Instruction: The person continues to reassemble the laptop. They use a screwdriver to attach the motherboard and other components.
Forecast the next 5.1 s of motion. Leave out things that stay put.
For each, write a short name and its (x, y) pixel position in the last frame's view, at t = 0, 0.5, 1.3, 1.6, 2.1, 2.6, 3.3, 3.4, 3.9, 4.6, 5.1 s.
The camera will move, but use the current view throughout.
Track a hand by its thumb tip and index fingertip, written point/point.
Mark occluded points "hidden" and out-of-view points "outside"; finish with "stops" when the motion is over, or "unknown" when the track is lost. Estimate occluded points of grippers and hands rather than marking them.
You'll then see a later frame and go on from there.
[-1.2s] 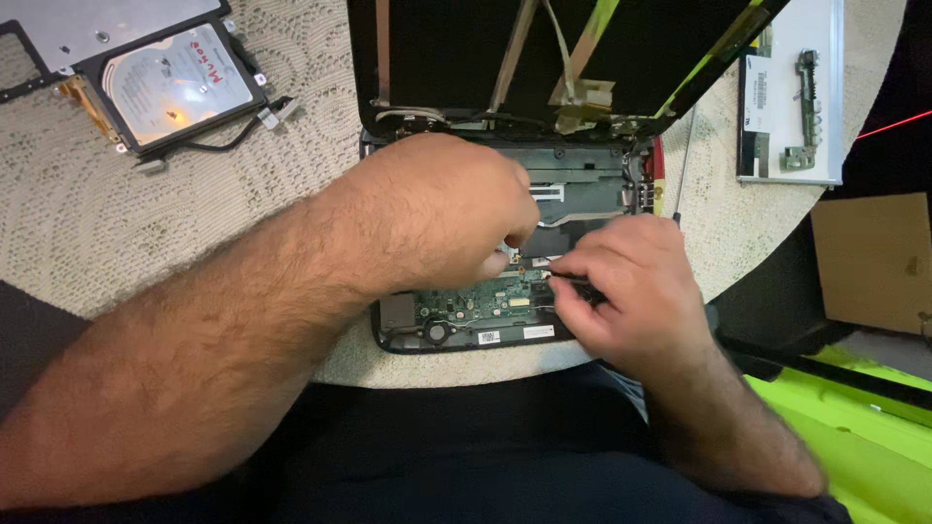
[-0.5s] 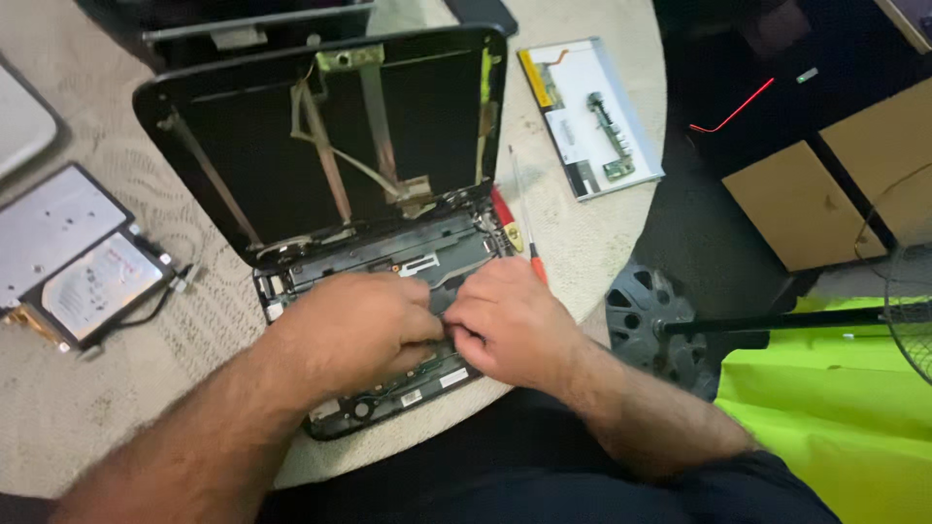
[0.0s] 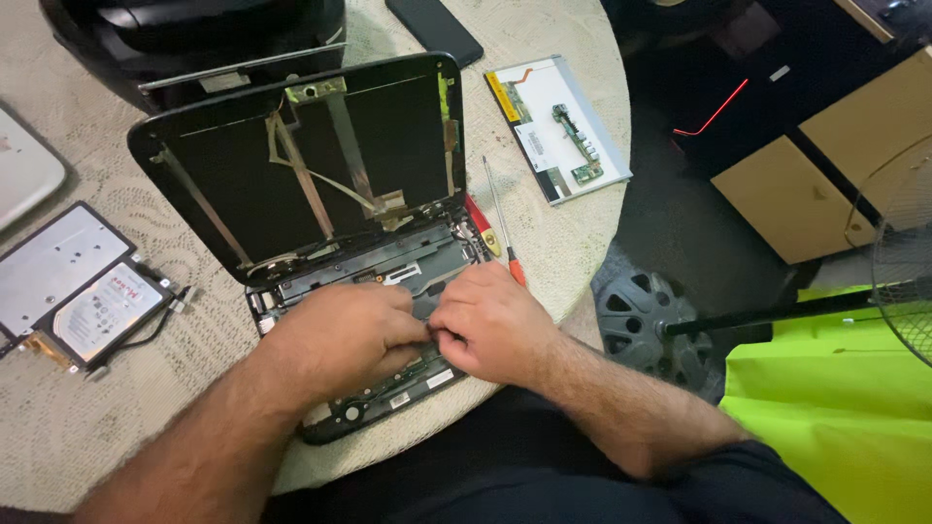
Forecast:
left hand: (419, 349)/(405, 347) (403, 347)/(397, 345) (391, 335)/(394, 340) (388, 340)/(389, 344) (384, 340)/(379, 349) (389, 346)/(389, 340) (369, 347)/(373, 359) (369, 349)/(375, 357) (368, 356)/(375, 361) (391, 345)/(388, 350) (405, 338)/(408, 346)

